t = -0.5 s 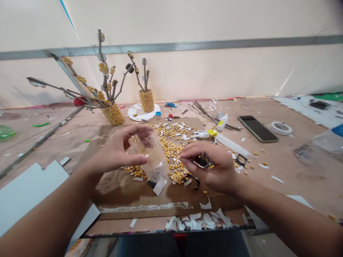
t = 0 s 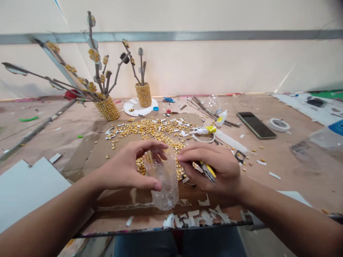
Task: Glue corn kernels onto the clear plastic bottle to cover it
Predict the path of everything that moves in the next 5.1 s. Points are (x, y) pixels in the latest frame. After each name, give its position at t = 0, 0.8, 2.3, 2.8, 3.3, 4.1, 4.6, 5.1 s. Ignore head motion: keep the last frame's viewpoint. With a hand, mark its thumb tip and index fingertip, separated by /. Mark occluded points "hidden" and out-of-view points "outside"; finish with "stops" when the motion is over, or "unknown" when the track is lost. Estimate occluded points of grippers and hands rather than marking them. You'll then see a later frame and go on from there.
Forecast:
clear plastic bottle: (162, 178) (165, 185) (130, 134) (125, 132) stops
yellow utility knife: (208, 171) (207, 182) (186, 149) (179, 154) (180, 153) (190, 159) (184, 184) (168, 206)
left hand: (165, 190)/(168, 150) (165, 197)/(172, 155) (133, 137)/(129, 109) (129, 138)/(126, 104) (111, 121)/(103, 106) (171, 163)/(172, 163) (163, 153)/(164, 153) (163, 152)/(164, 153)
right hand: (184, 166)/(178, 164) (181, 179)/(177, 174) (183, 153)/(185, 156) (182, 158)/(179, 159) (182, 158)/(182, 161) (174, 165)/(176, 169) (180, 185)/(172, 187) (175, 193)/(174, 191)

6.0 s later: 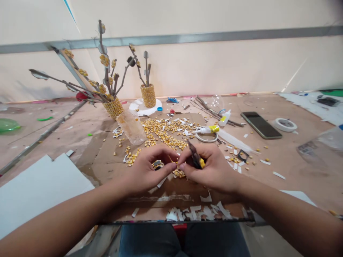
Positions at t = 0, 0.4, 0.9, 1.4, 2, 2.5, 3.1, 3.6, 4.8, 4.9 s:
clear plastic bottle: (132, 128) (132, 128) (132, 128) (132, 128) (132, 128) (132, 128) (132, 128) (132, 128) (137, 132) (149, 139)
yellow utility knife: (197, 157) (201, 151) (196, 165) (192, 168) (187, 165) (179, 163) (180, 165) (189, 142) (198, 143) (197, 144)
corn kernel: (177, 165) (176, 161) (176, 161) (175, 160) (173, 157) hidden hidden (169, 161) hidden hidden
left hand: (177, 163)/(178, 160) (174, 163)/(177, 163) (176, 161)/(176, 163) (176, 160)/(176, 163) (177, 157)/(172, 160) (177, 156)/(172, 162) (178, 159)/(171, 163) (173, 162)/(167, 166) (140, 134)/(133, 104) (147, 142)/(143, 108)
right hand: (181, 168)/(181, 171) (177, 159)/(180, 160) (178, 164)/(178, 164) (184, 166)/(175, 162) (177, 164)/(182, 166) (170, 173)/(183, 168) (171, 175)/(184, 171) (181, 151)/(195, 159) (180, 148)/(181, 150) (179, 151)/(180, 152)

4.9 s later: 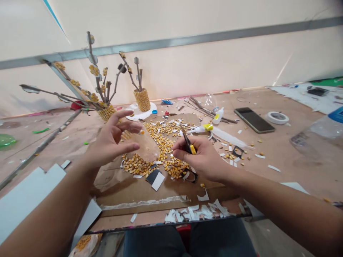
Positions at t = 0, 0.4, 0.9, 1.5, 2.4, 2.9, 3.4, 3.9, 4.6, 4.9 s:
clear plastic bottle: (143, 143) (155, 155) (160, 158) (160, 157) (126, 137) stops
yellow utility knife: (189, 144) (190, 152) (190, 152) (190, 153) (187, 139) (182, 154) (182, 157) (181, 158) (178, 162) (181, 161)
left hand: (141, 146)/(135, 114) (161, 169)/(154, 126) (164, 174)/(157, 131) (165, 174)/(157, 128) (136, 137)/(123, 111) (144, 163)/(151, 163) (145, 166)/(150, 169) (157, 159)/(161, 162) (174, 164)/(170, 160) (174, 159)/(169, 163)
right hand: (172, 152)/(174, 154) (171, 158)/(173, 161) (170, 157)/(180, 163) (171, 157)/(179, 163) (182, 141)/(185, 143) (183, 158)/(177, 156) (184, 159)/(178, 158) (181, 160)/(172, 157) (178, 163)/(169, 163) (178, 163)/(168, 162)

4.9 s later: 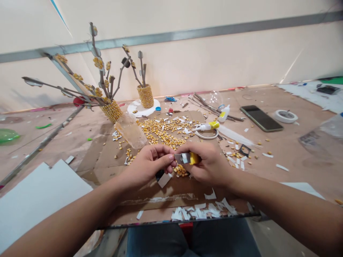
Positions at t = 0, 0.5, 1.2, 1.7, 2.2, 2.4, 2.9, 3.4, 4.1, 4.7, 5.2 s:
clear plastic bottle: (131, 131) (131, 131) (131, 131) (131, 131) (131, 131) (132, 133) (155, 147) (171, 173) (172, 174) (133, 133) (131, 133)
yellow utility knife: (188, 158) (182, 162) (181, 163) (200, 154) (197, 160) (199, 149) (200, 145) (203, 150) (199, 145) (199, 136) (184, 146)
corn kernel: hidden hidden hidden hidden hidden hidden (152, 131) (172, 151) (174, 153) hidden hidden
corn kernel: hidden (172, 154) (173, 157) (177, 159) (175, 160) (176, 160) (178, 161) (181, 162) (177, 159) hidden hidden
left hand: (182, 157)/(175, 160) (176, 154)/(171, 158) (180, 156)/(173, 162) (181, 159)/(174, 165) (172, 155)/(169, 158) (144, 140)/(134, 113) (149, 153)/(143, 111) (165, 176)/(165, 125) (164, 184)/(166, 126) (138, 141)/(125, 97) (135, 136)/(125, 102)
right hand: (185, 161)/(175, 159) (172, 171)/(188, 166) (172, 175)/(184, 169) (182, 153)/(179, 149) (180, 161)/(180, 162) (179, 152)/(183, 155) (182, 149)/(183, 152) (179, 165)/(182, 163) (176, 168)/(184, 156) (189, 139)/(193, 143) (183, 149)/(184, 150)

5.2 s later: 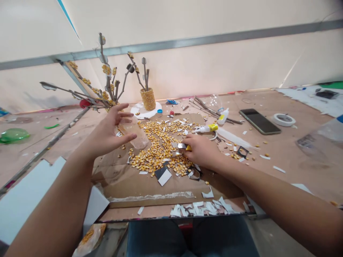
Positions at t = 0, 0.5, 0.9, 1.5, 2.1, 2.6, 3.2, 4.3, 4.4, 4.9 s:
clear plastic bottle: (134, 133) (134, 132) (134, 132) (134, 132) (134, 132) (134, 132) (136, 133) (163, 150) stops
yellow utility knife: (184, 146) (184, 142) (193, 151) (181, 160) (181, 149) (194, 165) (196, 149) (193, 158) (193, 157) (194, 160)
left hand: (138, 136)/(130, 105) (128, 130)/(125, 122) (177, 156)/(178, 154) (175, 155)/(170, 158) (177, 160)/(171, 167) (181, 160)/(175, 166) (139, 137)/(136, 109) (162, 166)/(163, 128) stops
right hand: (183, 149)/(184, 151) (181, 147)/(181, 144) (174, 153)/(176, 155) (172, 167)/(185, 164) (177, 154)/(190, 158) (178, 164)/(174, 162) (178, 151)/(178, 152) (185, 158)/(178, 158) (183, 157)/(178, 157) (180, 158)/(175, 157)

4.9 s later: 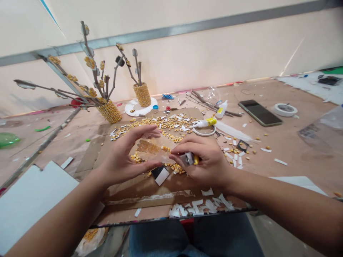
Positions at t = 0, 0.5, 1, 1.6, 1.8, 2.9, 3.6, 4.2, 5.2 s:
clear plastic bottle: (156, 151) (162, 157) (164, 161) (165, 163) (161, 157) (128, 132) stops
yellow utility knife: (191, 159) (194, 163) (198, 160) (199, 160) (205, 148) (182, 153) (167, 158) (176, 152) (185, 150)
corn kernel: (163, 148) (161, 142) (162, 142) (164, 146) (157, 140) hidden hidden hidden hidden
corn kernel: (166, 149) (165, 146) (165, 145) (167, 150) (161, 144) hidden hidden hidden hidden
left hand: (159, 166)/(157, 126) (160, 167)/(159, 124) (160, 168)/(160, 125) (161, 173)/(161, 125) (155, 162)/(152, 119) (134, 131)/(121, 105) (124, 129)/(124, 122) (135, 141)/(138, 136) (171, 151)/(168, 155)
right hand: (176, 157)/(171, 156) (178, 159)/(170, 158) (178, 159)/(171, 157) (180, 160)/(174, 160) (183, 145)/(182, 149) (182, 155)/(172, 152) (175, 157)/(168, 157) (180, 154)/(178, 156) (166, 153)/(175, 154)

